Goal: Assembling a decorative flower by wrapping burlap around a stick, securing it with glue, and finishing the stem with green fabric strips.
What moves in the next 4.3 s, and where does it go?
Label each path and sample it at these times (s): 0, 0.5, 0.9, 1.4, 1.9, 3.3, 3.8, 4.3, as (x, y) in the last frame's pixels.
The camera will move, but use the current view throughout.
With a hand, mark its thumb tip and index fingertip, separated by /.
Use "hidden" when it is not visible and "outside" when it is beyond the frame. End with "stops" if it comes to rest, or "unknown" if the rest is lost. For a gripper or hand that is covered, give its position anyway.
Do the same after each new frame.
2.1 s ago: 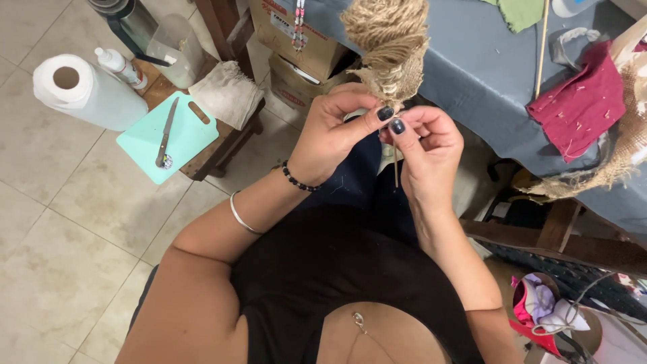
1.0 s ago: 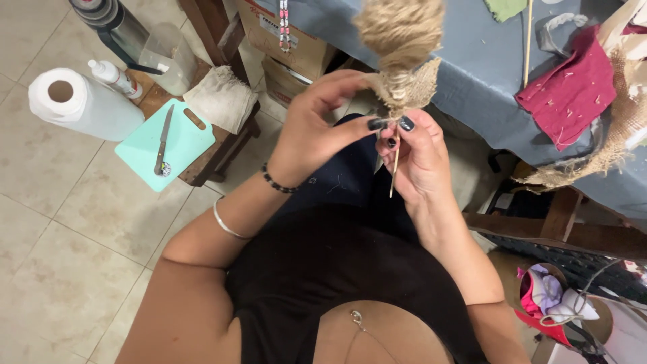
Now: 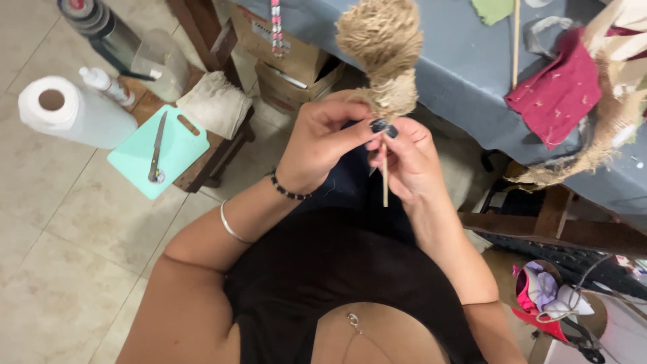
burlap flower on a wooden stick: (388, 81) (272, 71) (315, 88) (263, 46) (209, 53) (348, 61) (341, 66) (507, 16)
left hand: (381, 126)/(380, 123) (303, 107)/(303, 94) (268, 67)/(280, 70) (277, 77)/(279, 68) (254, 89)/(247, 93) (377, 91)/(375, 55) (364, 106)/(369, 85) (480, 103)/(503, 83)
right hand: (386, 132)/(383, 136) (391, 143)/(405, 139) (422, 149)/(424, 130) (395, 168)/(392, 157) (444, 19)/outside unknown

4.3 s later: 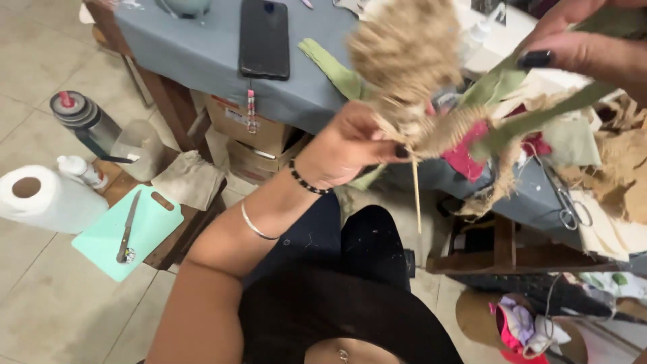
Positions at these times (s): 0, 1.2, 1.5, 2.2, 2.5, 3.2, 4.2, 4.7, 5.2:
burlap flower on a wooden stick: (406, 103) (350, 172) (366, 180) (371, 171) (356, 170) (371, 172) (377, 174) stops
long narrow green fabric strip: (526, 76) (475, 195) (412, 238) (381, 201) (380, 195) (377, 199) (382, 209) (367, 207) (368, 207)
left hand: (404, 152)/(412, 137) (347, 202)/(350, 200) (366, 207)/(373, 201) (371, 193)/(376, 198) (355, 193)/(357, 193) (363, 191)/(365, 194) stops
right hand: (532, 41)/(534, 55) (564, 206)/(557, 201) (445, 244)/(445, 241) (370, 207)/(374, 192) (392, 200)/(391, 195) (384, 196)/(397, 191) (379, 195)/(397, 192) stops

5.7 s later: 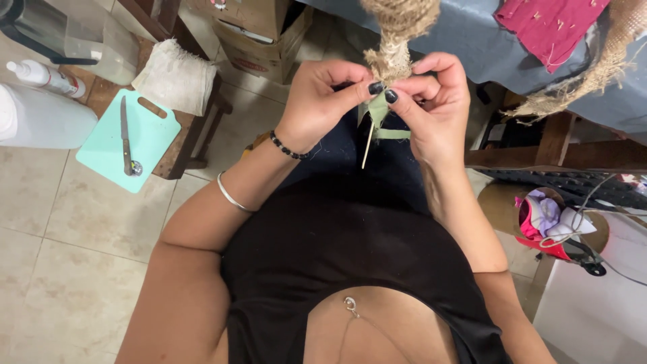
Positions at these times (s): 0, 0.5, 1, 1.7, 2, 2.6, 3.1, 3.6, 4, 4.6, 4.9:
burlap flower on a wooden stick: (392, 55) (398, 56) (387, 72) (453, 7) outside (377, 48) (397, 49) (375, 63) (366, 61) (351, 64) (357, 78)
long narrow green fabric strip: (378, 115) (378, 116) (383, 127) (409, 79) (377, 70) (347, 96) (387, 97) (379, 108) (358, 107) (362, 108) (360, 125)
left hand: (379, 85)/(373, 92) (380, 91)/(374, 89) (374, 110)/(342, 74) (408, 99)/(402, 96) (376, 112)/(368, 68) (308, 77)/(311, 63) (377, 99)/(375, 88) (372, 99)/(365, 89) (345, 101)/(338, 91) (349, 118)/(354, 101) (356, 121)/(356, 121)
right hand: (390, 92)/(417, 70) (387, 97)/(393, 93) (383, 111)/(384, 103) (435, 49)/(431, 39) (465, 22)/(457, 22) (394, 95)/(388, 94) (403, 90)/(400, 95) (384, 109)/(390, 93) (378, 106)/(388, 93) (370, 105)/(393, 99) (365, 117)/(380, 107)

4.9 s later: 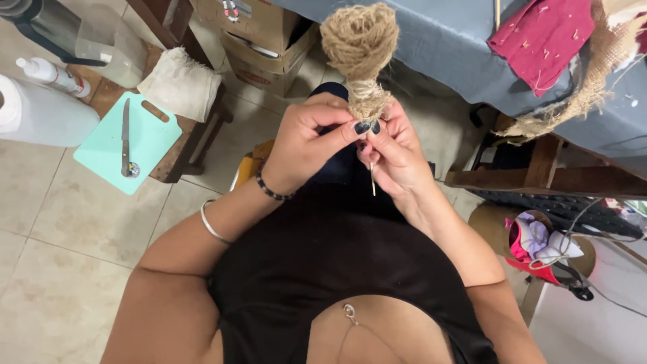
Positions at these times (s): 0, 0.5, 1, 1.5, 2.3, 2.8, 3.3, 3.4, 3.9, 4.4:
burlap flower on a wooden stick: (364, 87) (367, 61) (372, 55) (385, 52) outside (389, 12) (390, 15) (396, 16) (396, 25) (390, 28)
long narrow green fabric strip: (364, 131) (367, 113) (359, 137) (357, 124) (375, 123) (367, 126) (367, 125) (384, 116) (409, 119) (359, 114)
left hand: (362, 126)/(362, 126) (362, 106)/(353, 106) (357, 94)/(354, 101) (362, 89)/(363, 88) (389, 63)/(376, 80) (386, 72)/(380, 87) (383, 74)/(369, 88) (377, 70)/(366, 82) (373, 65)/(368, 71) (370, 65)/(364, 79)
right hand: (369, 125)/(384, 117) (372, 115)/(391, 84) (367, 118)/(373, 119) (358, 136)/(359, 124) (417, 67)/(420, 54) (406, 77)/(407, 73) (407, 72)/(400, 74) (412, 69)/(417, 55) (409, 52)/(412, 63) (415, 76)/(391, 78)

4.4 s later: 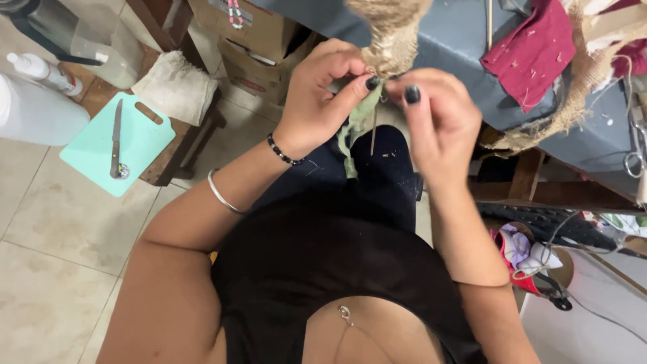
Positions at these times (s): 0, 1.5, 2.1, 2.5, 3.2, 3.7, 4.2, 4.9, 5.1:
burlap flower on a wooden stick: (389, 42) (407, 37) (395, 49) (389, 47) (390, 33) (394, 28) (394, 25) (377, 32) (374, 31)
long narrow green fabric strip: (358, 121) (365, 99) (358, 113) (361, 117) (362, 114) (366, 108) (363, 98) (362, 126) (371, 120)
left hand: (370, 76)/(364, 89) (392, 105)/(386, 87) (376, 86)/(372, 90) (382, 86)/(387, 102) (384, 81)/(382, 90) (373, 77)/(382, 76) (342, 73)/(343, 61) (374, 93)/(373, 94) (372, 95)/(367, 107)
right hand: (412, 87)/(389, 89) (407, 79)/(405, 92) (389, 95)/(395, 86) (394, 95)/(415, 79) (385, 97)/(385, 95) (396, 91)/(391, 91) (397, 91)/(391, 94) (379, 105)/(371, 108) (401, 104)/(393, 85)

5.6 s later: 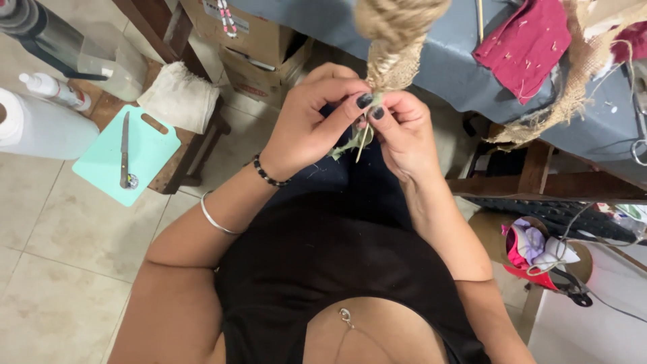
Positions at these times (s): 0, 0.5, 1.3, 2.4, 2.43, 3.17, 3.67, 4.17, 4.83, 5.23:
burlap flower on a wooden stick: (389, 59) (363, 57) (403, 30) (408, 27) (407, 27) (407, 52) (378, 45) (345, 52) (360, 18) (395, 19)
long narrow green fabric strip: (356, 135) (349, 137) (388, 132) (378, 91) (378, 91) (391, 131) (374, 129) (383, 132) (446, 66) (496, 13)
left hand: (363, 99)/(375, 101) (369, 114)/(356, 80) (365, 123)/(365, 113) (361, 120)/(381, 119) (361, 120)/(381, 119) (358, 118)/(372, 108) (360, 103)/(362, 87) (352, 102)/(348, 85) (346, 68)/(352, 62) (382, 74)/(377, 57)
right hand: (373, 110)/(371, 107) (360, 110)/(368, 107) (402, 84)/(402, 85) (378, 89)/(377, 95) (378, 89)/(378, 95) (395, 87)/(395, 89) (373, 100)/(380, 91) (377, 113)/(381, 108) unknown

